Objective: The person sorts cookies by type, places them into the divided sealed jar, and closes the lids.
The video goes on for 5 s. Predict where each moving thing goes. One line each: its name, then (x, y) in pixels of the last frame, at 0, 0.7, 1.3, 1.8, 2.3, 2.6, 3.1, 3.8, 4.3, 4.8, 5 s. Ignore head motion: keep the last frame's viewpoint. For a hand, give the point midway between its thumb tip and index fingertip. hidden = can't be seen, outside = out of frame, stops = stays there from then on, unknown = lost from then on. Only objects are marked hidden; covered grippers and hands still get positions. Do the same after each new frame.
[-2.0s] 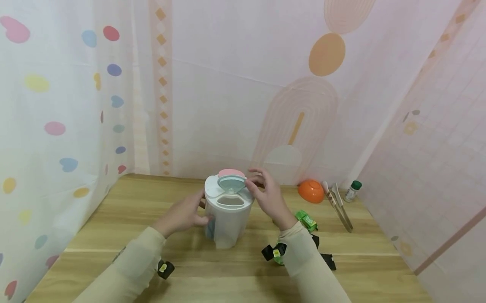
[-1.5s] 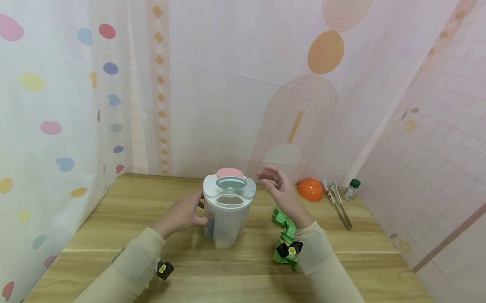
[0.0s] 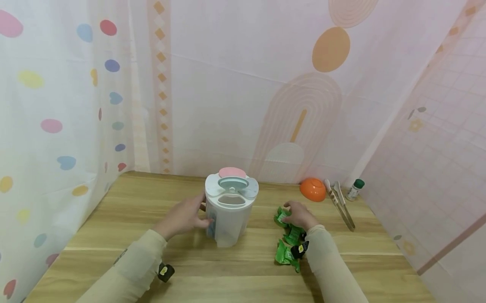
green cookie packet: (283, 216) (278, 212) (274, 198) (276, 189) (259, 185) (246, 188) (239, 193) (226, 235) stops
left hand: (204, 208) (204, 212) (203, 212) (203, 213) (203, 214) (203, 214) (203, 214) (202, 216) stops
right hand: (271, 212) (267, 205) (261, 192) (262, 182) (248, 181) (237, 184) (229, 190) (231, 191) (243, 186) (255, 190) (258, 193)

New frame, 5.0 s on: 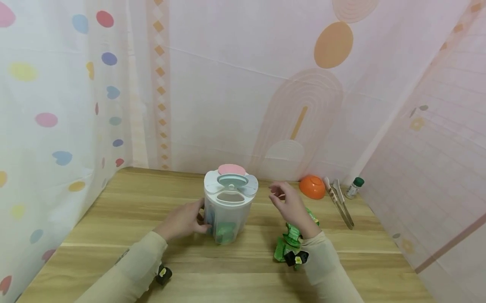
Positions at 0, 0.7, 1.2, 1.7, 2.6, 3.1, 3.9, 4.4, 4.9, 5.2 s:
green cookie packet: (292, 235) (292, 235) (293, 231) (293, 228) (279, 210) (276, 199) (261, 191) (248, 191) (231, 197) (231, 196)
right hand: (258, 191) (276, 222) (280, 228) (279, 229) (266, 203) (264, 193) (252, 188) (239, 187) (235, 191) (229, 194)

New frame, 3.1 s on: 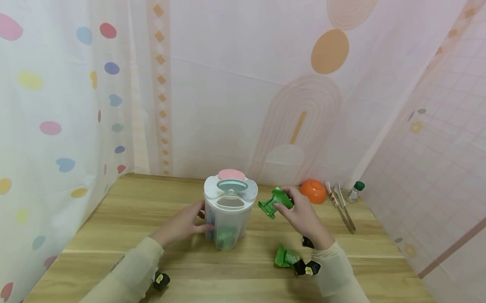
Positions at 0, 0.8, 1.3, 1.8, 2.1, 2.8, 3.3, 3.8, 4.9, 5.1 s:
green cookie packet: (275, 203) (260, 195) (247, 195) (230, 201) (230, 201) (227, 224) stops
green cookie packet: (286, 258) (286, 258) (286, 258) (286, 258) (286, 258) (286, 258) (286, 258) (286, 258) (250, 233) (250, 208)
right hand: (264, 197) (252, 193) (239, 191) (235, 195) (229, 199) (231, 205) (250, 201) (264, 239) (249, 226) (253, 209)

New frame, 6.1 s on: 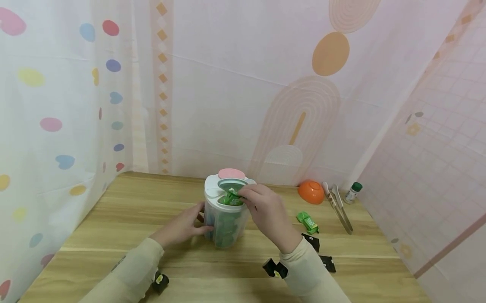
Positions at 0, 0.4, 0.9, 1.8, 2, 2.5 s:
right hand: (228, 198) (225, 200) (226, 202) (208, 206) (205, 205) (221, 196)

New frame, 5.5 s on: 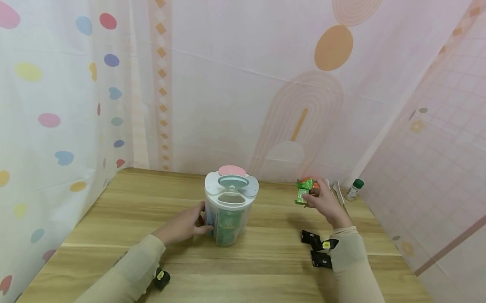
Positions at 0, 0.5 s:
green cookie packet: (304, 191) (292, 188)

